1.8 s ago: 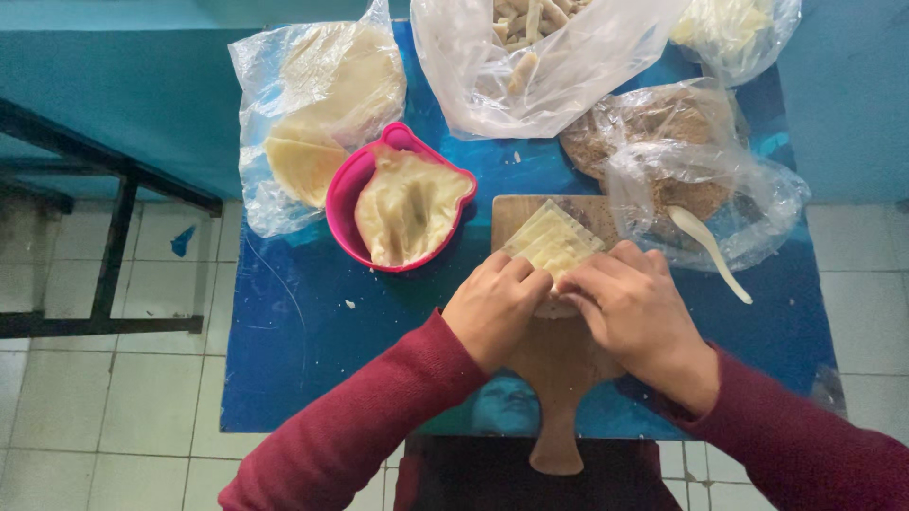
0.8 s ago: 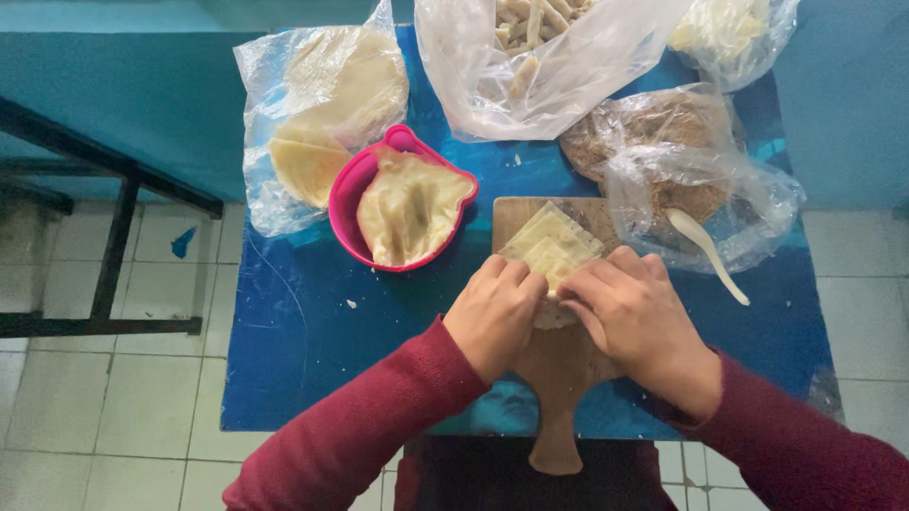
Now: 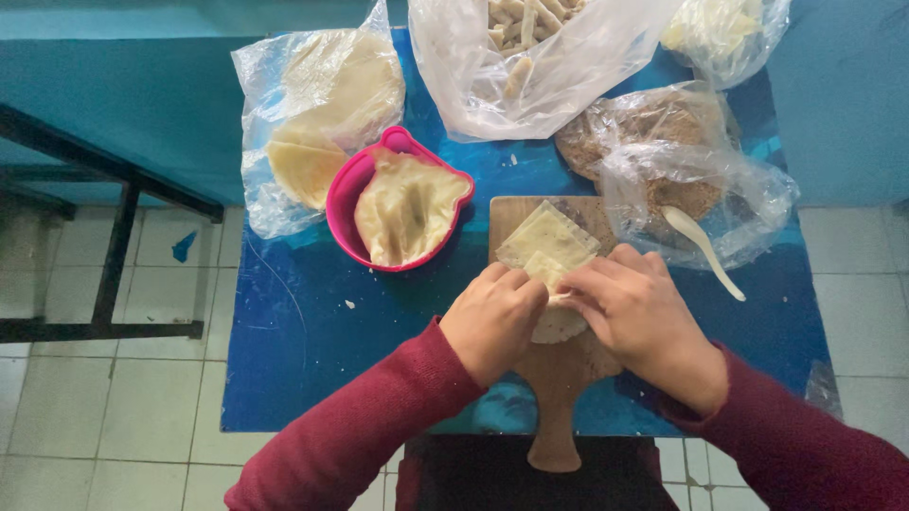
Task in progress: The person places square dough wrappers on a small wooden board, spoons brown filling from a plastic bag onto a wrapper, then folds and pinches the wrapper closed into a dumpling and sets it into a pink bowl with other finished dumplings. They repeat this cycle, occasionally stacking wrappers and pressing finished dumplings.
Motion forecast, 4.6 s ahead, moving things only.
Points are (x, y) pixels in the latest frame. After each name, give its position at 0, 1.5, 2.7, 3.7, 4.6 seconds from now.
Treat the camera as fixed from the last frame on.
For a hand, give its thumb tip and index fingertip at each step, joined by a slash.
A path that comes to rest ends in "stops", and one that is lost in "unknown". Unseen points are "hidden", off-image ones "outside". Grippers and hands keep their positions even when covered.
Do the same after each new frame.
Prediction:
white plastic spoon: (699, 244) (699, 244) (696, 205) (577, 289) (719, 217)
thin dough wrapper: (557, 299) (601, 140) hidden hidden hidden
thin dough wrapper: (557, 322) (565, 292) (539, 286) (547, 288) (552, 292)
left hand: (535, 314)/(532, 308) (537, 298)/(521, 275) (507, 292)/(492, 282) (516, 290)/(513, 262) (516, 303)/(529, 225)
right hand: (568, 305)/(565, 296) (619, 135)/(615, 124) (712, 198)/(709, 195) (617, 305)/(604, 281) (746, 222)/(742, 221)

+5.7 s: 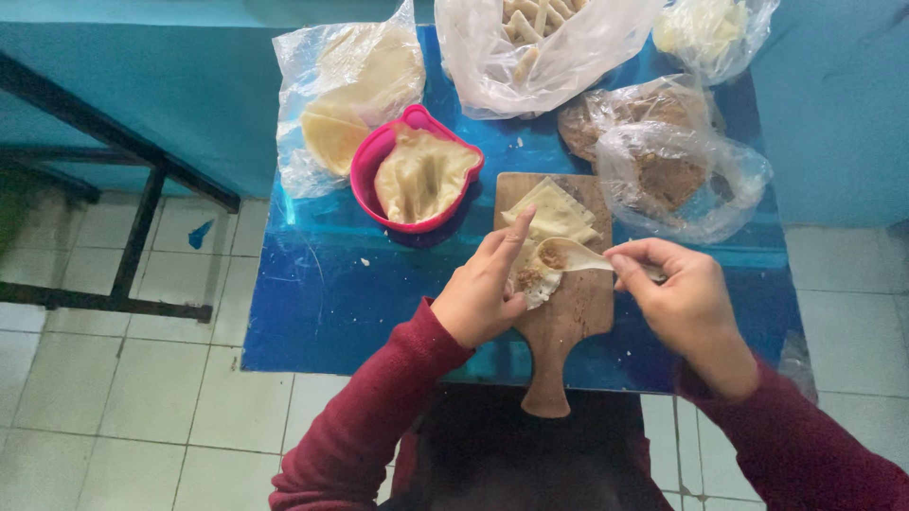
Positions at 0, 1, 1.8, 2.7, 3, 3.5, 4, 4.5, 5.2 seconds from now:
white plastic spoon: (581, 258) (671, 223) (697, 213) stops
thin dough wrapper: (537, 275) (527, 282) (528, 294) (532, 296) (529, 297) (537, 299) (547, 301) (540, 292) (542, 290)
left hand: (518, 300)/(526, 203) (507, 306)/(477, 227) (506, 319)/(486, 236) (507, 320)/(499, 238) (507, 321)/(491, 242) (510, 315)/(490, 243) (533, 308)/(519, 236) (532, 327)/(544, 309) (539, 312)/(538, 306)
right hand: (620, 258)/(612, 254) (701, 237)/(695, 229) (529, 261)/(533, 253) (559, 221)/(558, 212) (584, 219)/(581, 210) (568, 292)/(580, 284) (572, 301)/(569, 290) (559, 314)/(556, 296) (568, 319)/(564, 299)

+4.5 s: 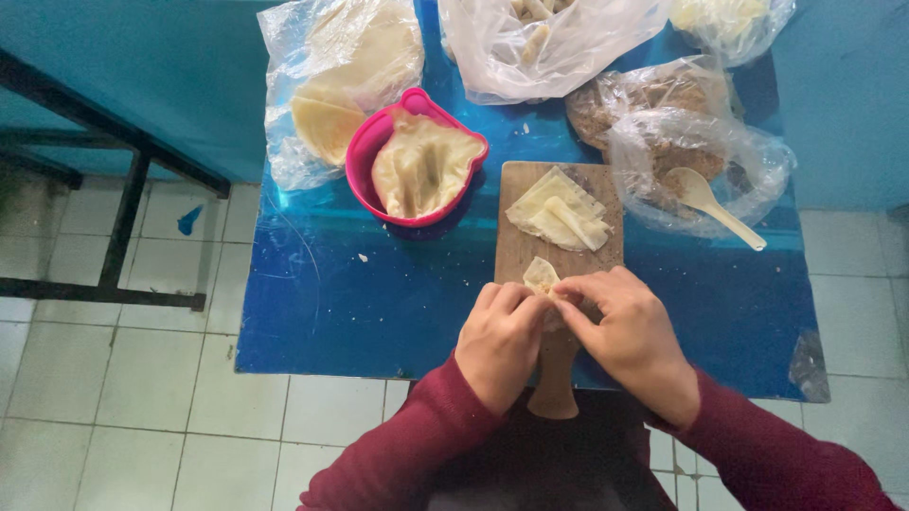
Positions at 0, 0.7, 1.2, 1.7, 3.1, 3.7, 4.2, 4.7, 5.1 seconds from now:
wooden cutting board: (560, 275) (560, 275) (560, 275) (560, 275) (559, 292) stops
thin dough wrapper: (544, 285) (546, 283) (543, 282) (544, 276) (542, 287) (538, 286) (537, 284) (528, 275) (535, 286)
left hand: (536, 321)/(548, 304) (543, 306)/(541, 300) (533, 296)/(534, 285) (532, 308)/(538, 294) (519, 296)/(530, 284) (525, 302)/(529, 296) (525, 298)/(531, 287) (508, 283)/(512, 260) (536, 305)/(544, 269)
right hand: (563, 308)/(561, 290) (573, 313)/(568, 292) (560, 296)/(560, 282) (570, 308)/(556, 288) (558, 290)/(549, 278) (557, 304)/(546, 289) (551, 289)/(546, 279) (553, 291)/(538, 266) (555, 295)/(554, 270)

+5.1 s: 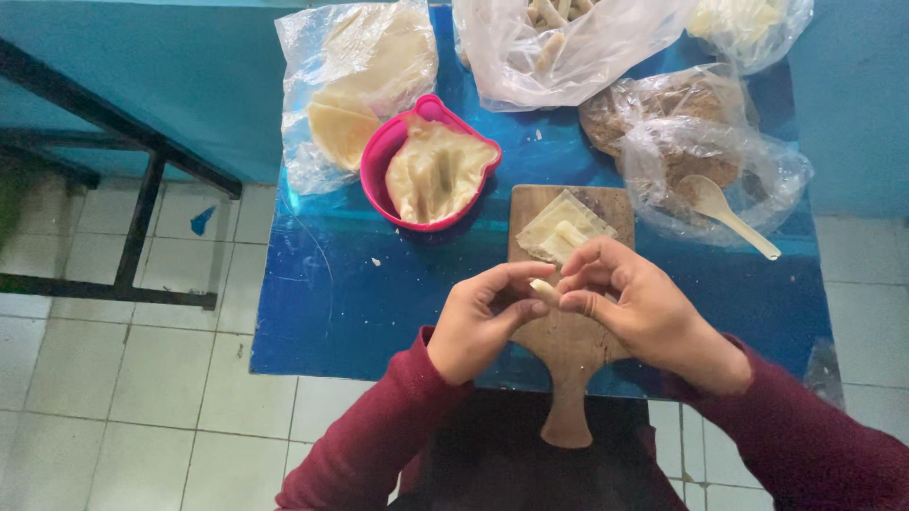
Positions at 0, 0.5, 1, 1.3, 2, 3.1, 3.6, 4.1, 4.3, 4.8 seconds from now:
white plastic spoon: (723, 213) (723, 213) (723, 213) (723, 213) (723, 213) (735, 205) (603, 278) (591, 290) (639, 265) (716, 220)
thin dough wrapper: (545, 291) (566, 45) hidden hidden hidden hidden hidden hidden hidden hidden
thin dough wrapper: (568, 234) (575, 242) (573, 243) (578, 253) (582, 268) (578, 270) (569, 277) (573, 274) (575, 275) (582, 274)
left hand: (547, 310)/(555, 274) (591, 82)/(559, 34) (542, 249)/(527, 235) (548, 253)/(536, 242) (543, 273)/(536, 248) (542, 273)/(535, 260) (542, 275)/(533, 256) (539, 276)/(536, 253) (543, 279)/(543, 254) (553, 275)/(562, 252)
right hand: (566, 300)/(564, 275) (592, 262)/(604, 250) (586, 256)/(593, 252) (591, 252)/(599, 246) (646, 255)/(658, 242) (785, 216)/(781, 216) (655, 293)/(651, 283) (657, 344)/(630, 316) (701, 316)/(695, 301) (637, 283)/(649, 271)

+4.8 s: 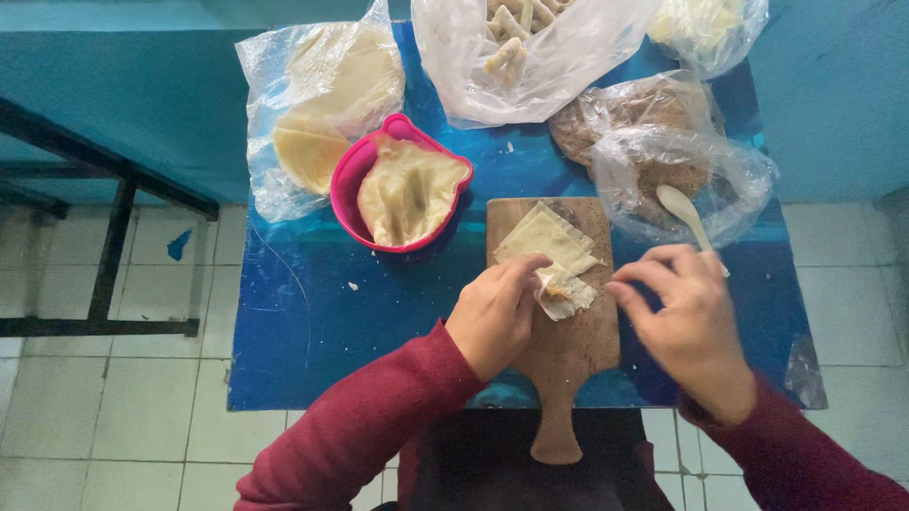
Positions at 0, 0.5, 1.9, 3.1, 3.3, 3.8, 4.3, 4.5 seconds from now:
thin dough wrapper: (561, 290) (556, 291) (549, 285) (544, 290) (543, 288) (541, 289) (543, 280) (540, 281)
left hand: (536, 285)/(543, 262) (543, 297)/(550, 269) (534, 293)/(534, 284) (531, 317)/(532, 307) (525, 310)/(531, 301) (526, 309)/(530, 300) (525, 296)/(532, 288) (519, 295)/(528, 285)
right hand: (620, 288)/(630, 275) (576, 296)/(583, 284) (561, 291)/(561, 280) (561, 313)/(557, 301) (558, 302)/(557, 292) (555, 303)/(552, 291) (553, 284)/(550, 277) (551, 288)/(549, 279)

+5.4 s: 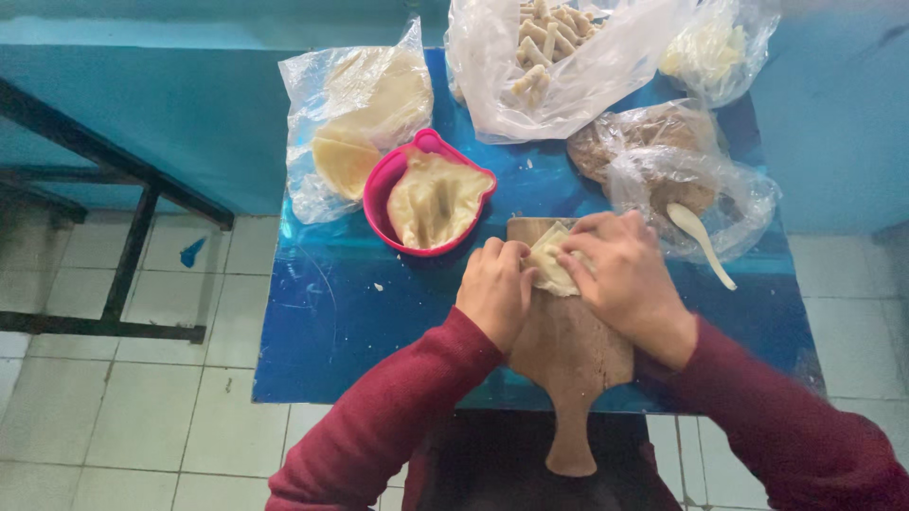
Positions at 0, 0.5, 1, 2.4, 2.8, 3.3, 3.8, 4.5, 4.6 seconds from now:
white plastic spoon: (699, 237) (699, 237) (692, 230) (704, 216) (703, 217) (610, 298) (588, 315) (688, 234) (686, 232)
stack of dough wrappers: (552, 261) (552, 261) (589, 267) (573, 302) (572, 303) (571, 304) (572, 301) stops
left hand: (531, 274)/(525, 253) (535, 264)/(524, 253) (573, 237)/(565, 218) (533, 313)/(529, 304) (534, 313)/(525, 288) (533, 312)/(529, 287) (537, 309)/(532, 279) (549, 311)/(550, 278) (545, 311)/(552, 277)
right hand: (565, 261)/(565, 250) (633, 95)/(662, 47) (696, 263)/(721, 240) (734, 224)/(728, 229) (738, 226)/(732, 233) (654, 306)/(645, 304) (653, 360)/(624, 328) (691, 264)/(707, 257) (653, 287)/(669, 280)

